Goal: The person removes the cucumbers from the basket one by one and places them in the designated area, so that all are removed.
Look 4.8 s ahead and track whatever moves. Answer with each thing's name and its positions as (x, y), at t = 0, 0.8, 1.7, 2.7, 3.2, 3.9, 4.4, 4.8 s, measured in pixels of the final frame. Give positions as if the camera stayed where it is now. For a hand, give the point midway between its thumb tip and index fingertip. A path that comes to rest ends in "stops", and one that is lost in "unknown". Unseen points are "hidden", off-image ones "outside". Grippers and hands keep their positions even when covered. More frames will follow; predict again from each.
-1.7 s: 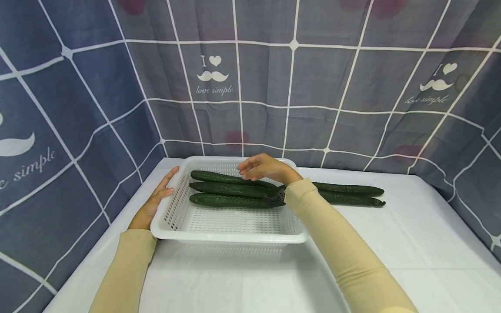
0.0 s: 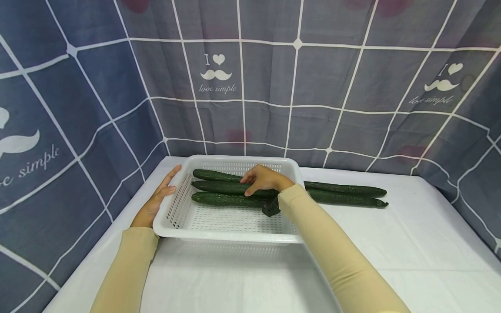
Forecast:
long dark green cucumber: (235, 188) (238, 182) (243, 171) (268, 172) (286, 182) (304, 192) (317, 194) (329, 193)
right hand: (240, 190) (244, 179) (258, 171) (291, 173) (309, 185) (325, 196) (336, 198) (346, 196)

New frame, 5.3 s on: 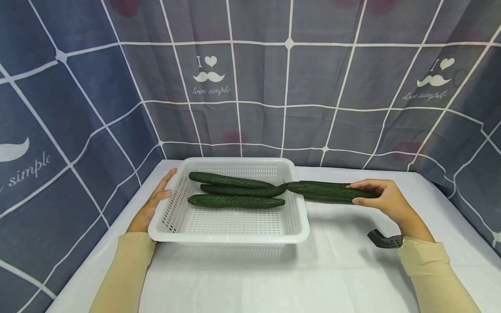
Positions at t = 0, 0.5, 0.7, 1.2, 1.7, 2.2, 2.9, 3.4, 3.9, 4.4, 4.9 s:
long dark green cucumber: (334, 191) (344, 191) (348, 192) (348, 194) (345, 200) (341, 202) (340, 199) (341, 198) (341, 202) (359, 206) (359, 206)
right hand: (352, 196) (362, 197) (365, 198) (368, 203) (362, 205) (359, 209) (356, 205) (356, 204) (355, 202) (352, 194) (342, 196)

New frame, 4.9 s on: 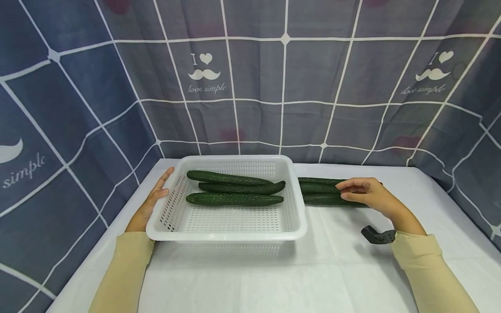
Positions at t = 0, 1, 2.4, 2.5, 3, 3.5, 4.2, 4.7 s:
right hand: (340, 193) (306, 187) (268, 170) (265, 169) (252, 166) (246, 166) (242, 170) (241, 174)

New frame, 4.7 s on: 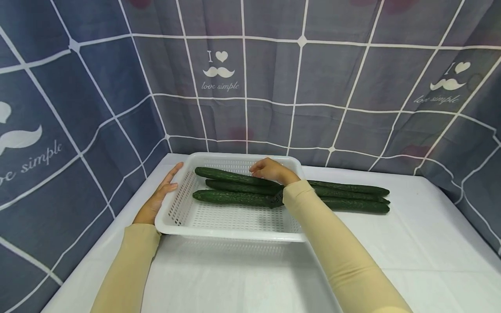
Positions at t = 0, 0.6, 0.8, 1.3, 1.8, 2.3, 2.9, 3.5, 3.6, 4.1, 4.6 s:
slightly curved dark green cucumber: (239, 178) (239, 181) (239, 182) (239, 183) (239, 184) (240, 179) (242, 171) (241, 167) (242, 167) (249, 166) (256, 164)
right hand: (250, 173) (251, 178) (251, 182) (248, 186) (248, 187) (249, 181) (246, 171) (248, 166) (249, 166) (258, 165) (271, 165)

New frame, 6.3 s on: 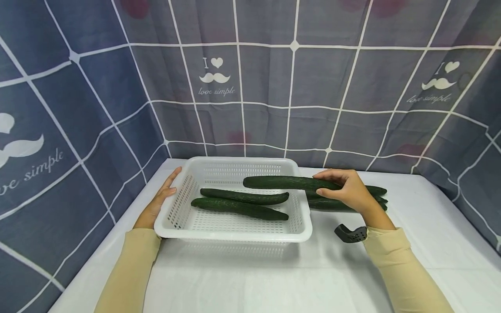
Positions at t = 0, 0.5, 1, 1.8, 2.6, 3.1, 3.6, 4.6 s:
slightly curved dark green cucumber: (294, 183) (309, 188) (324, 193) (342, 200) (356, 204) (357, 208) (355, 212) (352, 211)
right hand: (315, 185) (329, 193) (345, 198) (364, 206) (380, 210) (379, 214) (372, 218) (365, 216)

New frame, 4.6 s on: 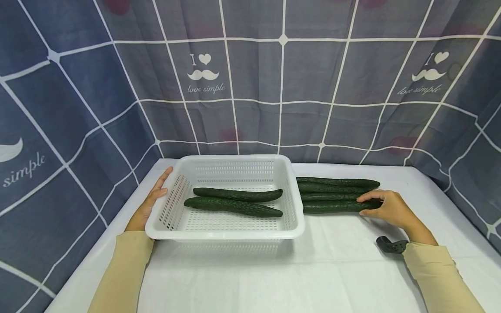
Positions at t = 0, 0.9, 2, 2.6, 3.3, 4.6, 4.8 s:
right hand: (358, 210) (358, 206) (343, 202) (328, 196) (307, 192) (260, 178) (254, 177)

